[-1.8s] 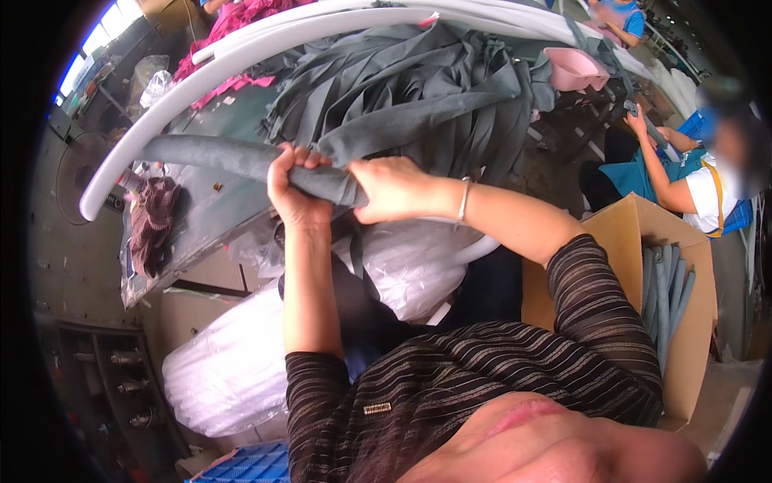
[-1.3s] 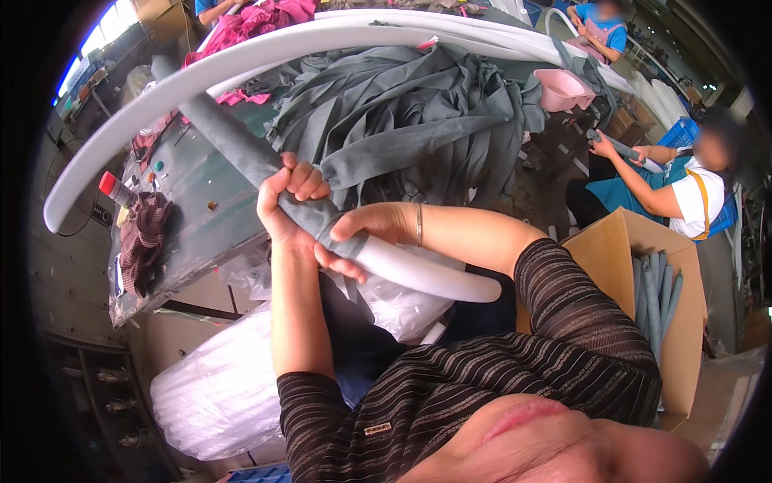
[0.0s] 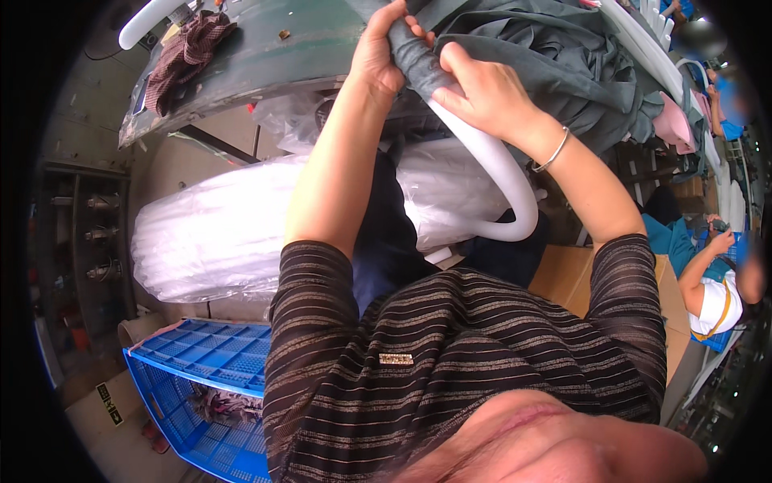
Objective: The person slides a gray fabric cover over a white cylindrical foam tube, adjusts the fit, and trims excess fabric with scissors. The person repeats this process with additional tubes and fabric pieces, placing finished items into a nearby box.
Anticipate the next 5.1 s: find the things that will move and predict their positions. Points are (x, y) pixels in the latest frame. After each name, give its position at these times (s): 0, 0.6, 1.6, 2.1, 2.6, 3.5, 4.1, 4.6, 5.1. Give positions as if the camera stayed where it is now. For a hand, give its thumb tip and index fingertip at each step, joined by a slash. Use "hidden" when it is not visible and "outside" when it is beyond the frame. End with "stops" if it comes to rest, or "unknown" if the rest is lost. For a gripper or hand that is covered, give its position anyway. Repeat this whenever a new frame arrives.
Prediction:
gray fabric sleeve: (408, 51) (434, 76) outside (431, 1) outside (418, 10) (401, 7) (424, 14) (398, 12)
white foam tube: (504, 171) (505, 203) (499, 191) (502, 193) (481, 205) (503, 191) (518, 194) (531, 196) (547, 198)
left hand: (400, 6)/(403, 19) (416, 11)/(411, 25) (411, 20)/(426, 21) (416, 20)/(431, 27) (411, 13)/(424, 16) (399, 6)/outside (430, 26)/(432, 43) (434, 5)/(452, 28) (412, 10)/(422, 12)
right hand: (438, 90)/(450, 66) (493, 141)/(503, 142) (441, 114)/(465, 99) (462, 92)/(481, 92) (444, 95)/(452, 101) (480, 116)/(479, 121) (455, 114)/(466, 109) (498, 128)/(511, 127) (446, 100)/(469, 58)

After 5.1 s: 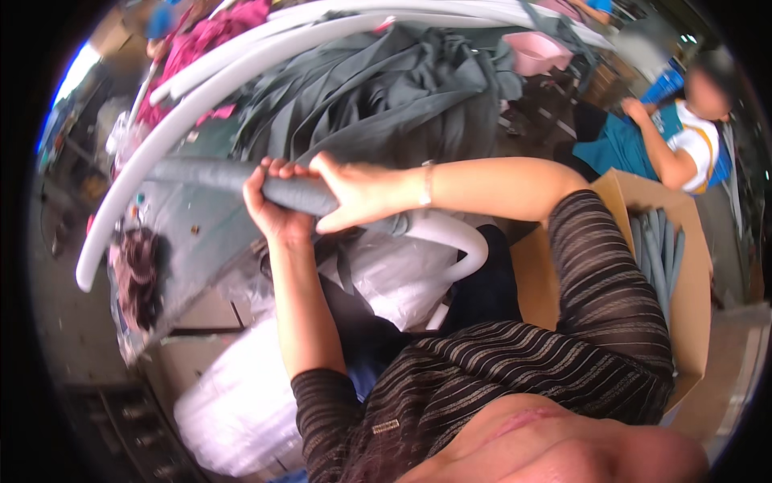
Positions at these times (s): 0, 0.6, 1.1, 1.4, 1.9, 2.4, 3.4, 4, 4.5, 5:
gray fabric sleeve: (247, 181) (300, 199) (264, 253) (259, 263) (237, 301) (183, 372) (240, 307) (271, 323) (242, 348) (221, 364)
white foam tube: (458, 235) (459, 286) (478, 218) (458, 235) (344, 227) (314, 274) (434, 187) (469, 174) (466, 192) (443, 191)
left hand: (256, 171)/(265, 164) (257, 169)/(271, 166) (214, 277)/(226, 245) (245, 270)/(252, 226) (301, 267)/(298, 227) (182, 369)/(175, 347) (292, 241)/(306, 225) (396, 238)/(371, 195) (377, 253)/(380, 215) (358, 246)/(340, 236)
right hand: (325, 224)/(321, 174) (387, 267)/(375, 276) (415, 220)/(391, 189) (379, 238)/(361, 197) (357, 272)/(342, 231) (391, 271)/(370, 242) (353, 239)/(341, 207) (391, 234)/(381, 209) (567, 94)/(576, 91) (572, 84)/(584, 81)

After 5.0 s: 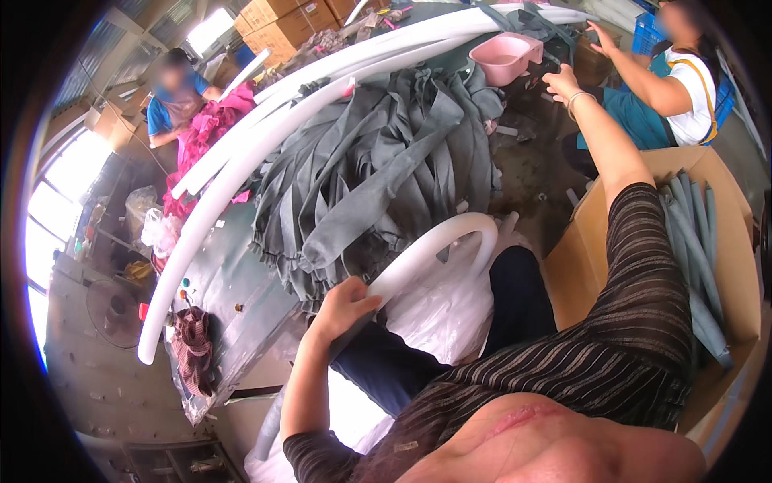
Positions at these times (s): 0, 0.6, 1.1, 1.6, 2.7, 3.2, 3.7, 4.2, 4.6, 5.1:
gray fabric sleeve: (273, 417) (286, 398) (287, 402) (288, 405) (285, 392) (284, 390) (286, 398) (288, 399) (287, 396) (283, 412)
white foam tube: (444, 233) (443, 241) (438, 246) (455, 235) (454, 241) (441, 255) (456, 237) (455, 234) (453, 234) (437, 250)
red-handled scissors: hidden hidden hidden hidden hidden hidden hidden hidden (510, 56) (488, 59)
left hand: (377, 303)/(361, 296) (382, 302)/(366, 288) (380, 306)/(363, 289) (373, 312)/(368, 288) (362, 307)/(365, 300) (382, 316)/(368, 299) (377, 315)/(374, 299) (377, 313)/(374, 297) (373, 315)/(370, 299) (369, 330)/(364, 311)
right hand: (544, 77)/(555, 68) (408, 194)/(340, 108) outside (433, 142)/(432, 121) (550, 79)/(558, 77) (556, 86)/(554, 89) (582, 92)/(580, 93) (587, 75)/(603, 67) (528, 68)/(541, 57) (495, 76)/(500, 65)

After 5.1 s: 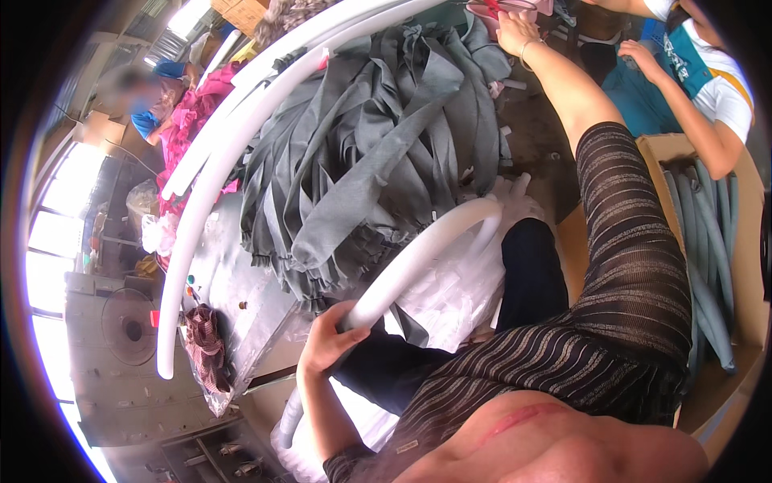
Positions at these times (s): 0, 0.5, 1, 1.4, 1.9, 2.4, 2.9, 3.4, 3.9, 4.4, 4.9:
gray fabric sleeve: (291, 417) (287, 399) (299, 423) (335, 343) (346, 331) (327, 396) (319, 409) (342, 346) (313, 402) stops
white foam tube: (440, 234) (441, 218) (424, 212) (373, 226) (409, 187) (415, 186) (425, 195) (417, 199) (435, 203) stops
red-handled scissors: (495, 7) outside (436, 76) (382, 257) (360, 295) (387, 272) (416, 313) (448, 323) (419, 317) (408, 315) (411, 308)
left hand: (370, 327)/(364, 305) (365, 315)/(359, 292) (359, 314)/(352, 295) (324, 291)/(339, 280) (358, 281)/(345, 268) (382, 276)/(364, 257) (370, 289)/(353, 272) (354, 302)/(350, 275) (371, 298)/(357, 285) stops
right hand: (504, 27)/(509, 15) outside (498, 70)/(450, 75) (433, 221)/(391, 233) (381, 274)/(367, 288) (410, 255)/(396, 265) (425, 321)/(407, 303) (449, 330)/(443, 318) (413, 325)/(412, 313) (402, 318)/(405, 313) (407, 315)/(411, 307)

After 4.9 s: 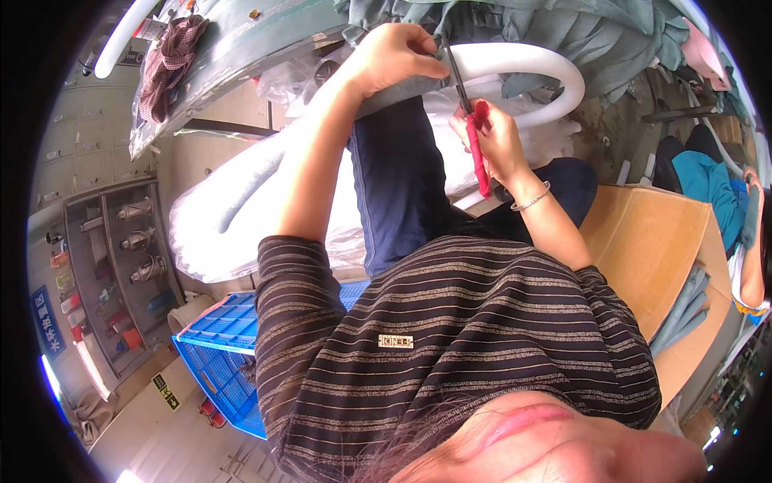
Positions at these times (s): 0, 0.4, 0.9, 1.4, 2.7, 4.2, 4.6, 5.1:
gray fabric sleeve: (268, 161) (264, 167) (262, 169) (258, 171) (335, 102) (434, 162) (435, 163) (483, 149)
white foam tube: (543, 60) (545, 57) (545, 58) (546, 57) (590, 130) stops
red-handled scissors: (468, 117) (472, 113) (473, 111) (477, 123) (679, 34) hidden hidden hidden
left hand: (441, 70)/(427, 55) (441, 71)/(429, 55) (442, 74)/(431, 56) (443, 78)/(433, 61) (418, 96)/(421, 60) (501, 86)/(484, 29) (496, 89)/(498, 53) (445, 215)/(448, 177)
right hand: (452, 122)/(458, 119) (453, 121)/(460, 117) (457, 119)/(464, 121) (465, 129)/(470, 132) (686, 40)/(693, 43) (507, 72)/(514, 70) (537, 60)/(539, 47) (605, 57)/(592, 39)

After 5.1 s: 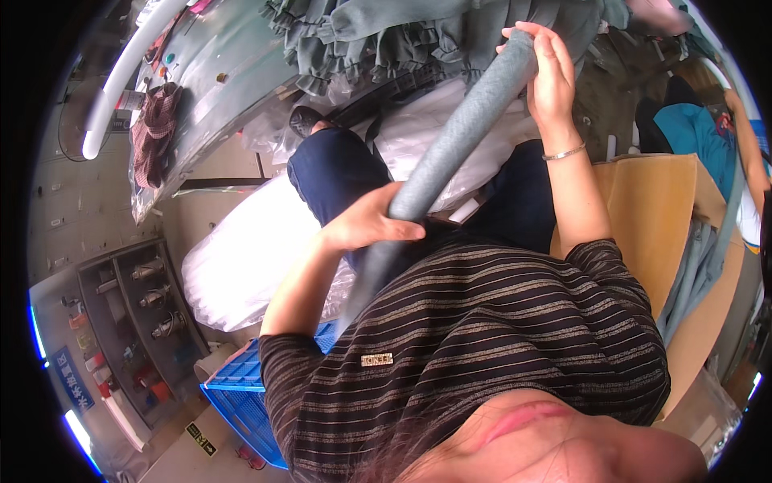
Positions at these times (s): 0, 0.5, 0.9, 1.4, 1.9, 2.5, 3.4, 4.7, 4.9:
gray fabric sleeve: (440, 163) (492, 88) (553, 51) (451, 79) (430, 111) (390, 211) (404, 192) hidden hidden
left hand: (419, 232)/(418, 196) (371, 178)/(364, 127) (402, 149)/(382, 115) (253, 173)/(239, 165) (223, 200)/(215, 195) (392, 249)/(405, 186) (384, 129)/(393, 113) (422, 84)/(421, 85) (418, 114)/(418, 105)
right hand: (538, 39)/(523, 25) (467, 87)/(470, 83) (402, 113)/(403, 95) (566, 34)/(575, 34) (566, 103)/(580, 76) (398, 151)/(393, 146) (418, 130)/(429, 117) (390, 248)/(397, 246) (414, 211)/(417, 217)

